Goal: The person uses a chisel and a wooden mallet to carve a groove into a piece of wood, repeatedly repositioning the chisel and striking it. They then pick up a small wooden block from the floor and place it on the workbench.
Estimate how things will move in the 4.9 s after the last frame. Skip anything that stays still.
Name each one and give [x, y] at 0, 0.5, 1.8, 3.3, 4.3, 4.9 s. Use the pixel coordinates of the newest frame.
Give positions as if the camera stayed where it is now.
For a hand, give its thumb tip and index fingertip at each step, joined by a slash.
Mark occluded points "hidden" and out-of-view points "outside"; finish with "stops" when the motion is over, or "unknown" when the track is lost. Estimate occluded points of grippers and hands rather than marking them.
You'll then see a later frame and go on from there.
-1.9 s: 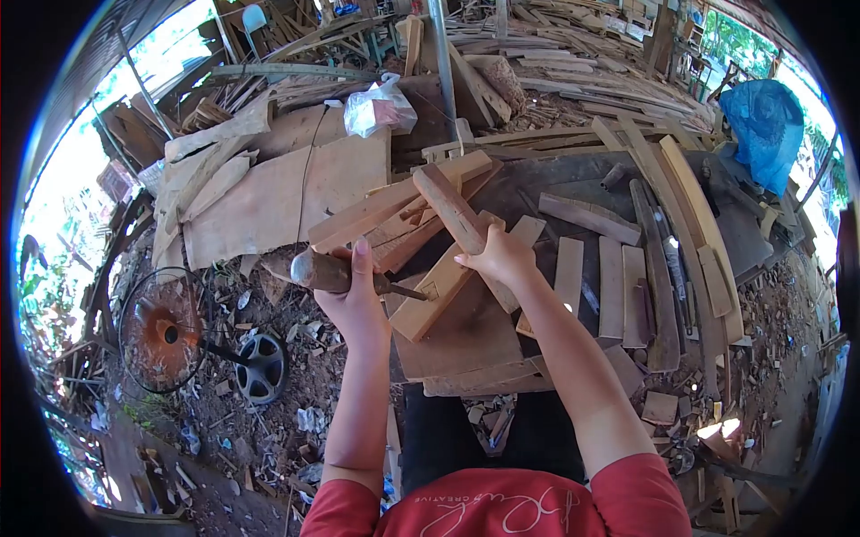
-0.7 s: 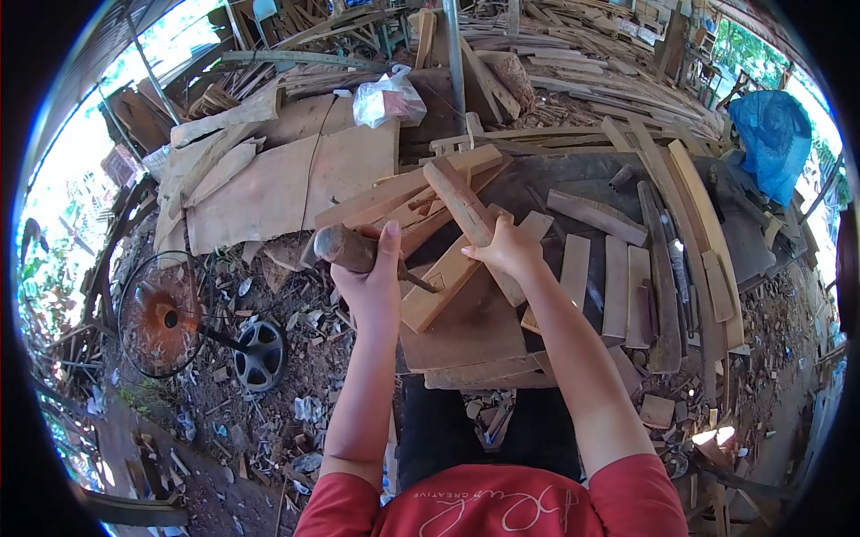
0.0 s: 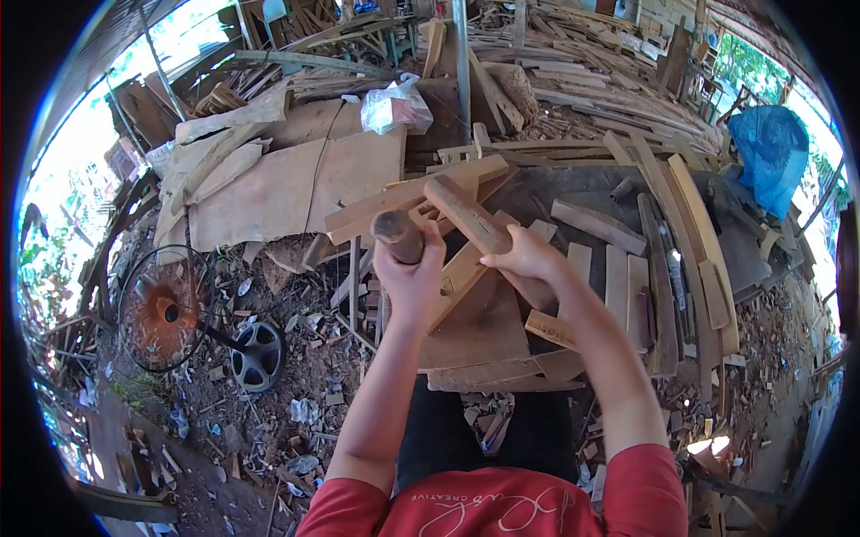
wooden-handled chisel: [406, 244] [420, 248] [465, 257] [362, 354] [440, 300] [449, 301]
wooden mallet stick: [484, 235] [459, 212] [480, 203] [590, 287] [555, 232] [551, 220]
left hand: [427, 227]/[414, 232] [447, 226]/[433, 218] [485, 253]/[468, 228] [358, 356]/[355, 337] [458, 301]/[447, 281] [463, 297]/[458, 279]
right hand: [486, 263]/[506, 233] [560, 256]/[558, 182] [557, 275]/[559, 202] [583, 322]/[604, 316] [557, 255]/[583, 243] [574, 253]/[590, 240]

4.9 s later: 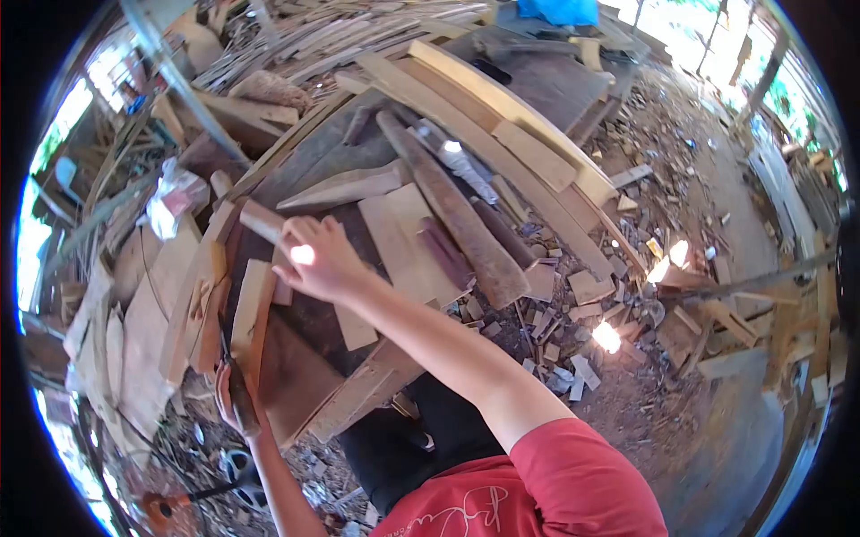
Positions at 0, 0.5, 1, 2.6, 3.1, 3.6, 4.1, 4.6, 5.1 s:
wooden-handled chisel: [238, 392] [270, 291] [286, 269] hidden hidden hidden [258, 287] [259, 287] [231, 309]
wooden mallet stick: [279, 234] [304, 245] stops
small wooden block: hidden hidden hidden [492, 343] [492, 348] [493, 355] [536, 362] [439, 235] [283, 135]
wooden workpiece with groove: [251, 322] [251, 322] hidden hidden hidden hidden hidden [246, 338] [236, 343]
left hand: [246, 378]/[230, 369] [290, 294]/[282, 253] [292, 277]/[284, 243] unknown
right hand: [286, 269]/[289, 244] [490, 267]/[498, 281] [528, 357]/[531, 371] unknown

